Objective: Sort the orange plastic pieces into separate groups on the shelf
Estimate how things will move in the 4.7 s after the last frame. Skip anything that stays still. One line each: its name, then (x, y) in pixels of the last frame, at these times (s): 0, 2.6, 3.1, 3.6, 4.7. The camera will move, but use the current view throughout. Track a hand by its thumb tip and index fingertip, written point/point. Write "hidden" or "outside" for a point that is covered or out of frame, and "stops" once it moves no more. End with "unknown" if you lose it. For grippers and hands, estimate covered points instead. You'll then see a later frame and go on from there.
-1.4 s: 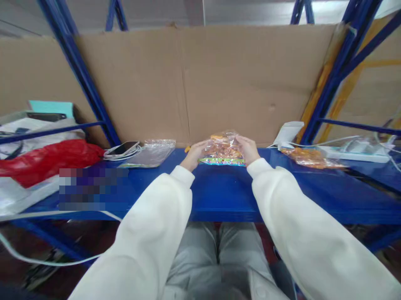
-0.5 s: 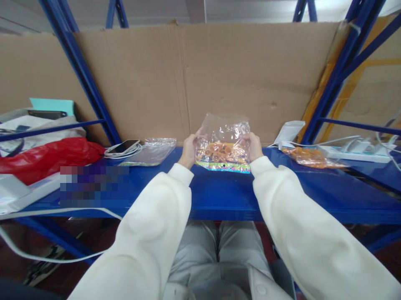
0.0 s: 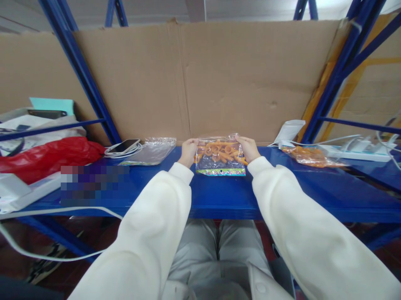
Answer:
clear plastic bag with colorful header: (220, 155) (223, 161) (223, 160) (223, 158) (233, 146)
left hand: (198, 140)/(199, 141) (209, 142)/(209, 144) (208, 141)/(209, 143) (208, 141)/(208, 143) (203, 134)/(206, 144)
right hand: (231, 132)/(232, 140) (236, 138)/(240, 144) (234, 148)/(238, 147) (232, 143)/(238, 145) (255, 135)/(257, 132)

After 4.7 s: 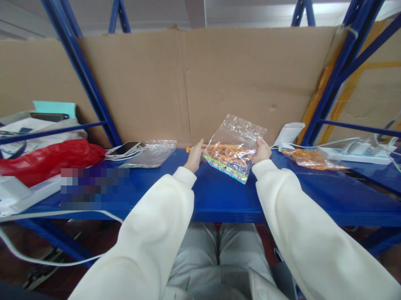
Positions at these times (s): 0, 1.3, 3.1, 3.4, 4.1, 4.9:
clear plastic bag with colorful header: (234, 148) (156, 141) (155, 151) stops
left hand: (204, 137)/(207, 146) (146, 155)/(160, 148) (179, 160)/(177, 157) (201, 152)/(204, 149) (204, 155)/(208, 156) (201, 158)/(197, 157)
right hand: (255, 137)/(258, 134) (255, 135)/(254, 132) (252, 138)/(252, 137) (251, 139)/(251, 138) (240, 159)/(242, 160) (286, 143)/(281, 141)

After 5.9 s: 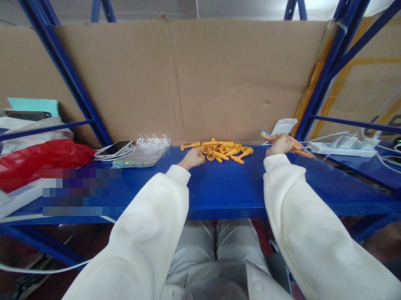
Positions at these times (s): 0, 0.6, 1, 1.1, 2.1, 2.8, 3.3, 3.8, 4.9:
clear plastic bag with colorful header: (289, 143) (240, 133) (217, 158) (217, 159) (215, 157) (217, 160) (224, 159) (229, 158) (214, 144)
bunch of orange plastic pieces: (294, 146) (240, 132) (217, 158) (217, 159) (215, 159) (217, 163) (224, 160) (229, 160) (214, 144)
left hand: (203, 158)/(205, 153) (200, 146)/(203, 148) (209, 151)/(210, 150) (208, 152)/(209, 149) (204, 145)/(200, 129) (205, 152)/(203, 151) (211, 154)/(208, 156) (223, 164)/(220, 161) (213, 149)/(211, 145)
right hand: (276, 135)/(273, 131) (257, 128)/(260, 135) (229, 144)/(234, 145) (228, 144)/(233, 145) (226, 146)/(228, 141) (235, 144)/(239, 143) (245, 139)/(247, 140) unknown

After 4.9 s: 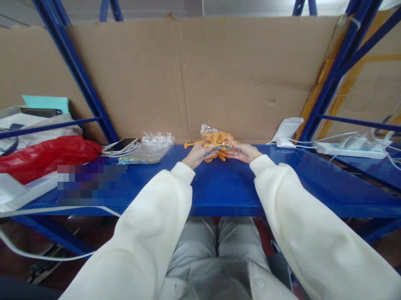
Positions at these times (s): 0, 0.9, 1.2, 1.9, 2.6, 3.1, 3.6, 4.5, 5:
clear plastic bag with colorful header: (218, 142) (222, 129) (224, 121) (230, 119) (231, 132) (235, 142) (227, 125) (225, 137) (216, 143)
bunch of orange plastic pieces: (218, 142) (221, 134) (223, 134) (225, 143) stops
left hand: (216, 147)/(214, 143) (212, 121)/(215, 124) (213, 113)/(214, 114) (213, 107)/(215, 106) (211, 128)/(210, 129) (204, 125)/(212, 131) (209, 131)/(207, 129) (201, 136)/(202, 143) (195, 135)/(195, 138)
right hand: (228, 142)/(226, 142) (239, 117)/(237, 117) (238, 99)/(239, 105) (248, 104)/(246, 108) (253, 111)/(238, 119) (247, 120)/(249, 128) (243, 120)/(244, 125) (242, 124)/(237, 132) (227, 135)/(231, 140)

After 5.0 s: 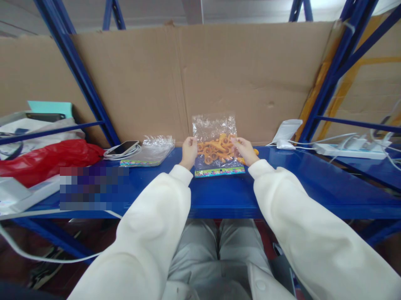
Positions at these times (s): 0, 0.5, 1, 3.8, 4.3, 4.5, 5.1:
clear plastic bag with colorful header: (217, 146) (216, 152) (223, 147) (151, 151) stops
left hand: (195, 138)/(196, 141) (196, 140)/(195, 143) (198, 140)/(197, 139) (111, 171)/(113, 154) unknown
right hand: (227, 137)/(231, 143) (225, 140)/(230, 147) (236, 136)/(237, 139) (240, 141)/(241, 136) (241, 139)/(243, 136) (240, 140)/(242, 136) (232, 150)/(234, 147)

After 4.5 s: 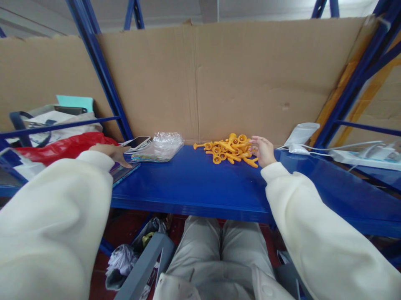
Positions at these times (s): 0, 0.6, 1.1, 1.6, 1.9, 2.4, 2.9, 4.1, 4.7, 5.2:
orange plastic peg: hidden hidden hidden hidden (235, 157) (232, 154) (237, 154) (233, 146) stops
orange flared plastic piece: hidden hidden hidden hidden hidden (228, 143) (223, 147) (220, 143) stops
right hand: (251, 141)/(253, 137) (241, 151)/(244, 148) (239, 155)/(239, 149) (239, 155)/(236, 150) (237, 154)/(234, 148) (233, 160)/(230, 156) (232, 156)/(229, 154) (236, 143)/(240, 149) (234, 146)/(240, 146) (234, 146)/(238, 145)

